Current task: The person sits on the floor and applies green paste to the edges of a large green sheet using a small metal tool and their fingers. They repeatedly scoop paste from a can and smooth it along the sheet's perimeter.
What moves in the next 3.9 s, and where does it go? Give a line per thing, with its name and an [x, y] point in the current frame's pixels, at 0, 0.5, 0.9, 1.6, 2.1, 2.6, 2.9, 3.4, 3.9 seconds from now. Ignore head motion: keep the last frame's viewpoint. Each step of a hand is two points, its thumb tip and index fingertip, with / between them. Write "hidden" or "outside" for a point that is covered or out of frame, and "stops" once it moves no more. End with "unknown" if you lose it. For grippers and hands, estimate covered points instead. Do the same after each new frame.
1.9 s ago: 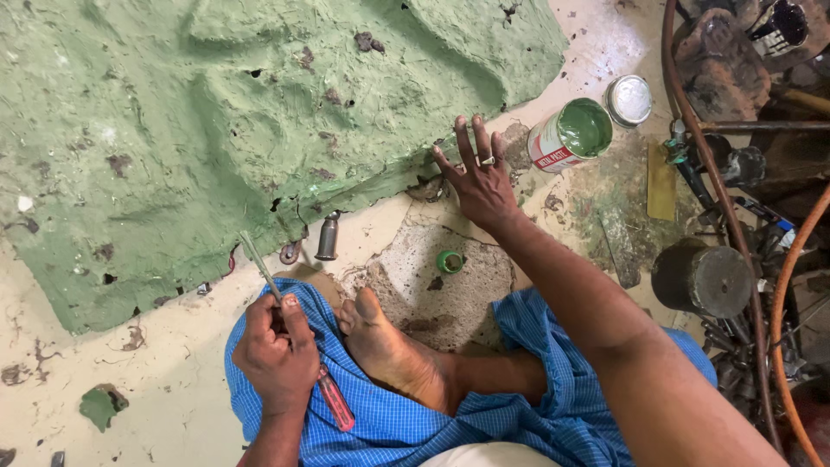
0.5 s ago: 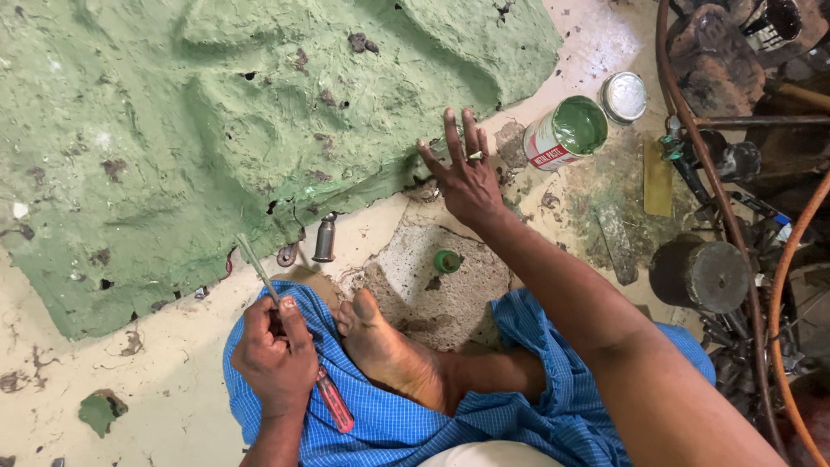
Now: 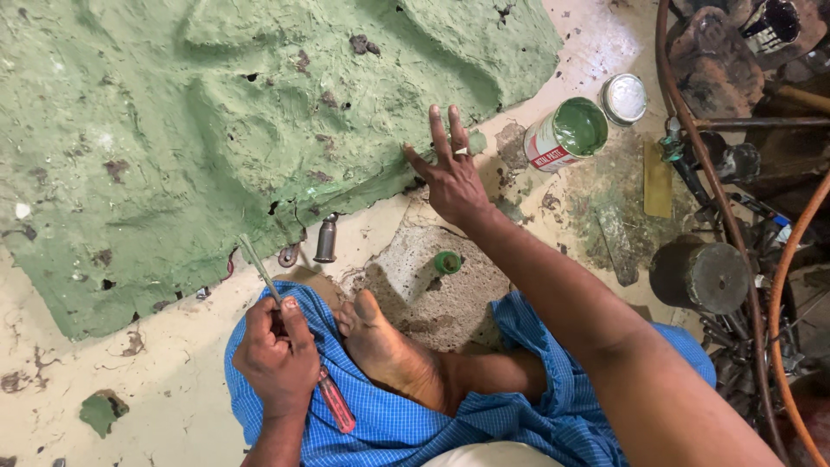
right hand: [445, 176]/[404, 153] [477, 146]/[440, 131] [436, 174]/[404, 148] [454, 133]/[436, 131] [448, 123]/[432, 133] [432, 148]/[403, 138] [437, 161]/[398, 134] [441, 148]/[419, 131] [457, 176]/[415, 127]

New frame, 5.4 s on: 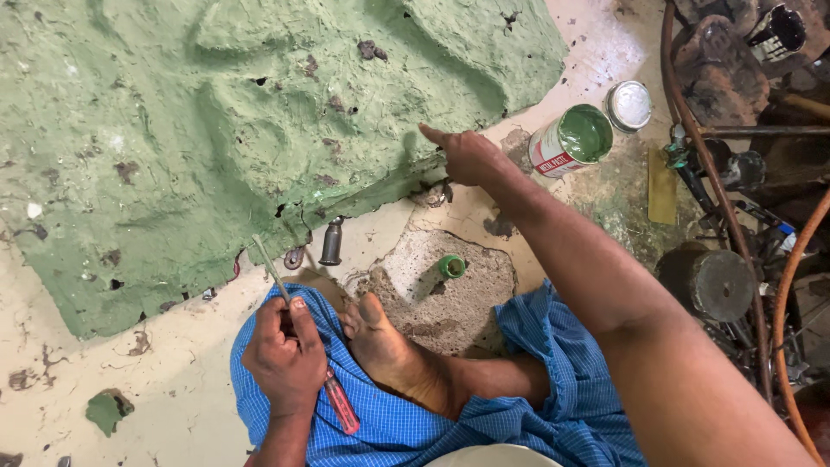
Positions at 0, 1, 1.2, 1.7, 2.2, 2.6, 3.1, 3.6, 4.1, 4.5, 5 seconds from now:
red-handled screwdriver: [306, 333] [308, 333] [307, 334] [317, 341] [302, 335] [288, 334] [277, 332] [258, 324] [230, 319] [223, 327] [232, 322]
flat metal scraper blade: [621, 236] [621, 236] [621, 236] [621, 236] [621, 236] [606, 257] [630, 274] [602, 272] [616, 218] [637, 211] [610, 273]
left hand: [298, 301]/[291, 303] [299, 299]/[293, 304] [298, 298]/[291, 301] [297, 296]/[295, 302] [295, 303]/[291, 315] [283, 302]/[279, 310] [271, 299]/[268, 308] [253, 297]/[255, 311] [231, 301]/[247, 309] [231, 315]/[240, 320] [234, 304]/[240, 310]
right hand: [460, 158]/[424, 126] [428, 143]/[413, 118] [395, 193]/[376, 157] [387, 258]/[367, 207] [623, 278]/[638, 249] [596, 280]/[648, 246] [646, 289]/[635, 273] [603, 307]/[606, 270] [611, 243]/[627, 240] [614, 253]/[629, 249] [615, 281]/[624, 258]

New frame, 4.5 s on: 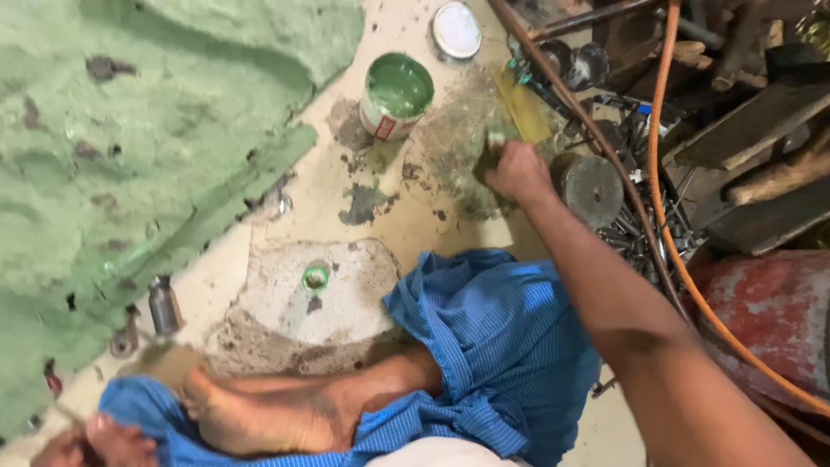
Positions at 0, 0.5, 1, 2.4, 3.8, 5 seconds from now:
red-handled screwdriver: [97, 435] [106, 424] [115, 413] [125, 412] [122, 421] [120, 437]
flat metal scraper blade: [495, 148] [482, 222] [467, 154] [507, 166] [481, 207] [477, 208]
left hand: [100, 418]/[121, 415] [100, 406]/[116, 406] [102, 412]/[120, 414] [107, 404]/[133, 408] [101, 404]/[109, 413] [104, 414]/[106, 424]
right hand: [486, 199]/[501, 189] [487, 230]/[489, 204] [463, 197]/[478, 179] [493, 206]/[507, 195] [469, 195]/[486, 164] [468, 198]/[463, 171]

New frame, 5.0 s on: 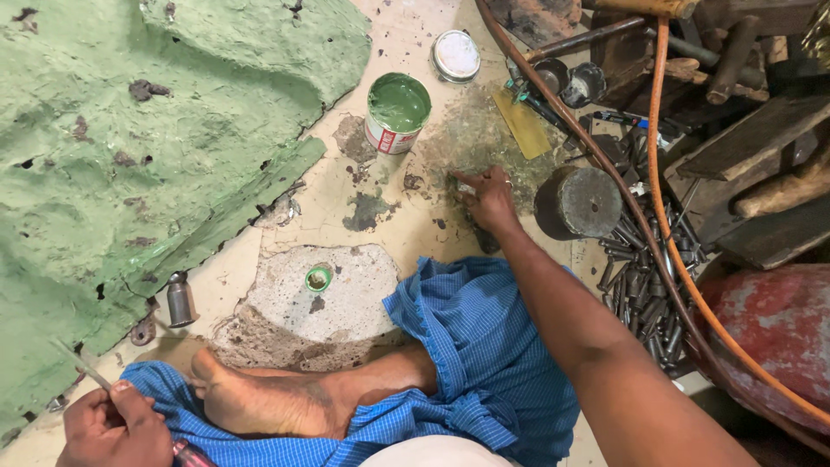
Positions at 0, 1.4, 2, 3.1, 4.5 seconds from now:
left hand: [125, 388]/[126, 398] [120, 370]/[116, 379] [120, 372]/[115, 377] [118, 373]/[113, 377] [126, 370]/[120, 373]
right hand: [462, 198]/[457, 173] [366, 208]/[348, 183] [263, 201]/[241, 183] [230, 245]/[202, 194] [235, 245]/[208, 200]

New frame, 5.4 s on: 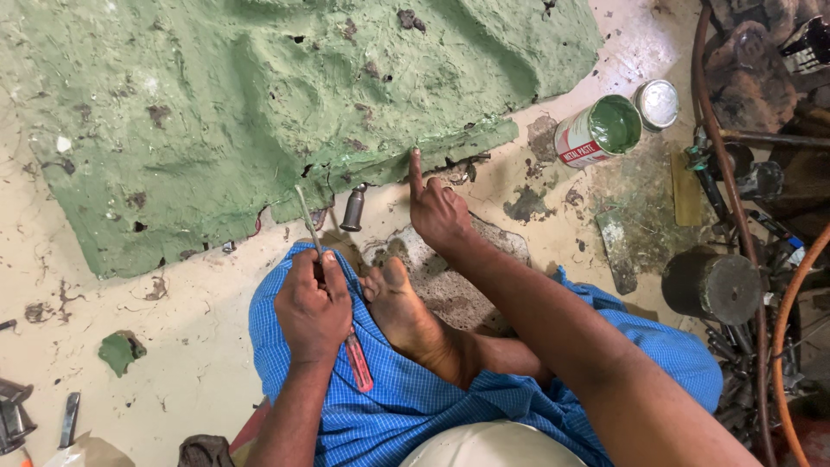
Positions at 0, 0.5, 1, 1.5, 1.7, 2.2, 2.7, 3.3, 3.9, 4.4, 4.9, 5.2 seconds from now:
right hand: [421, 193]/[421, 150] [426, 192]/[417, 149] [416, 194]/[434, 146] [419, 193]/[419, 146] [418, 195]/[411, 146] [411, 192]/[427, 148] [417, 194]/[415, 158] [433, 154]/[420, 143] [443, 158]/[412, 128] [458, 153]/[414, 127] [454, 149]/[429, 120] [450, 168]/[405, 148]

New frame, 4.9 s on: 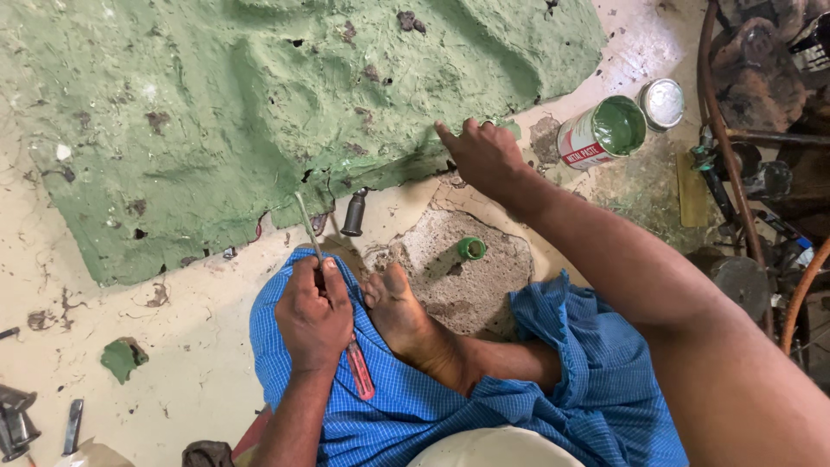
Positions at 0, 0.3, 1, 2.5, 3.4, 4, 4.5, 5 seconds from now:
right hand: [457, 147]/[430, 117] [452, 166]/[407, 147] [453, 164]/[411, 142] [460, 173]/[431, 140] [457, 179]/[431, 145] [506, 178]/[494, 144] [611, 253]/[615, 230] [540, 194]/[533, 163]

